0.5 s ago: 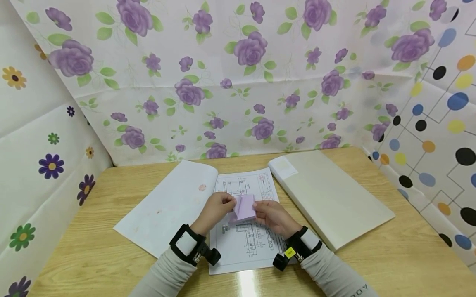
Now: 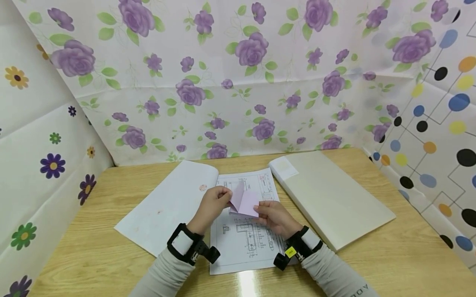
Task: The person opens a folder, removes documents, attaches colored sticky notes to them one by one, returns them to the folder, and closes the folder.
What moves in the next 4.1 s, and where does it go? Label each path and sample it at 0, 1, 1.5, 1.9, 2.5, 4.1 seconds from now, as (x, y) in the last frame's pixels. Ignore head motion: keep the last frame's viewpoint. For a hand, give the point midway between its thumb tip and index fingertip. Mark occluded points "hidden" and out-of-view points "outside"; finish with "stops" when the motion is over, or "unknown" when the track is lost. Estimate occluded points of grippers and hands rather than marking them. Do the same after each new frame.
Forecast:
purple sticky note pad: (248, 205) (250, 201) (250, 202) (249, 203) (254, 203) (309, 182)
single purple sticky note: (237, 196) (230, 189) (228, 189) (226, 189) (226, 187) (226, 185)
left hand: (230, 194) (217, 186) (213, 185) stops
right hand: (249, 205) (253, 203) (254, 204) (255, 206) (259, 205) (311, 187)

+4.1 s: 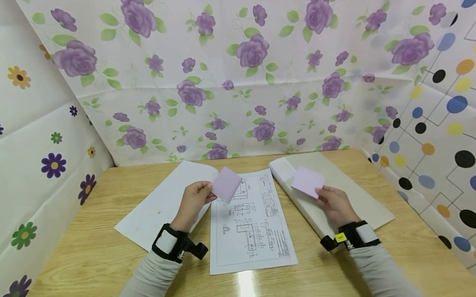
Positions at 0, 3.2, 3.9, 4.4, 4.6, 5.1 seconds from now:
purple sticky note pad: (309, 182) hidden (376, 188) stops
single purple sticky note: (226, 185) (226, 190) (238, 194) (242, 193) (244, 196) (244, 201)
left hand: (211, 185) (212, 190) (225, 193) (229, 195) (230, 196) (232, 199)

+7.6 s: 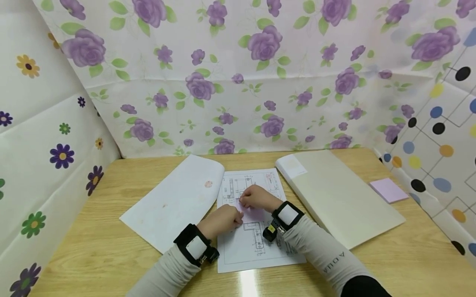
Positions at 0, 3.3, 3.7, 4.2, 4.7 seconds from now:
left hand: (239, 222) (238, 221) (236, 215) (232, 206) (218, 194)

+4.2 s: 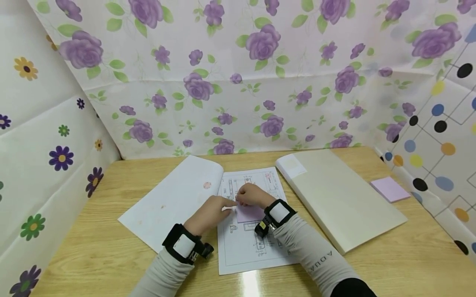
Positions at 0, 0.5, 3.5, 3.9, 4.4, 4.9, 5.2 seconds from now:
set of printed technical drawings: (249, 229) (249, 229) (244, 224) (242, 223) (245, 218) stops
left hand: (232, 207) (218, 194) (183, 198) (203, 197) (210, 196) (207, 204) (204, 203)
right hand: (236, 199) (237, 204) (271, 200) (277, 194) (277, 193) (276, 197) (275, 199)

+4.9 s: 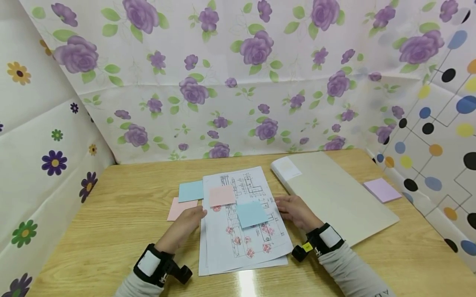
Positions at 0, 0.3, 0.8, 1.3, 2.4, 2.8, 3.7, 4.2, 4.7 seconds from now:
set of printed technical drawings: (242, 220) (242, 220) (243, 223) (244, 222) (241, 213) (243, 213) (274, 194) (285, 185) (308, 181)
left hand: (203, 207) (200, 206) (202, 207) (207, 207) (201, 201) (202, 201) (234, 203) unknown
right hand: (271, 199) (271, 201) (268, 206) (267, 208) (274, 205) (270, 209) (298, 197) (309, 186) (329, 186)

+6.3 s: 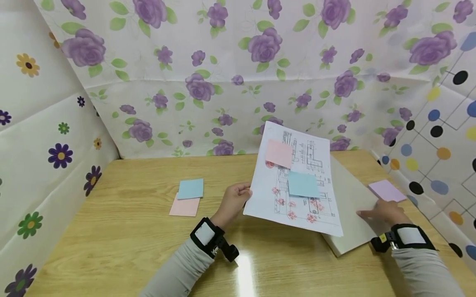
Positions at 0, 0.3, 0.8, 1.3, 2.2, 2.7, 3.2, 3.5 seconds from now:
set of printed technical drawings: (295, 175) (293, 174) (288, 172) (280, 170) (274, 171) (282, 182) (291, 191) (298, 191)
beige folder: hidden hidden (310, 237) (271, 232) (259, 233) stops
left hand: (249, 187) (247, 186) (243, 185) (236, 184) (230, 184) (238, 189) (244, 195) (248, 204)

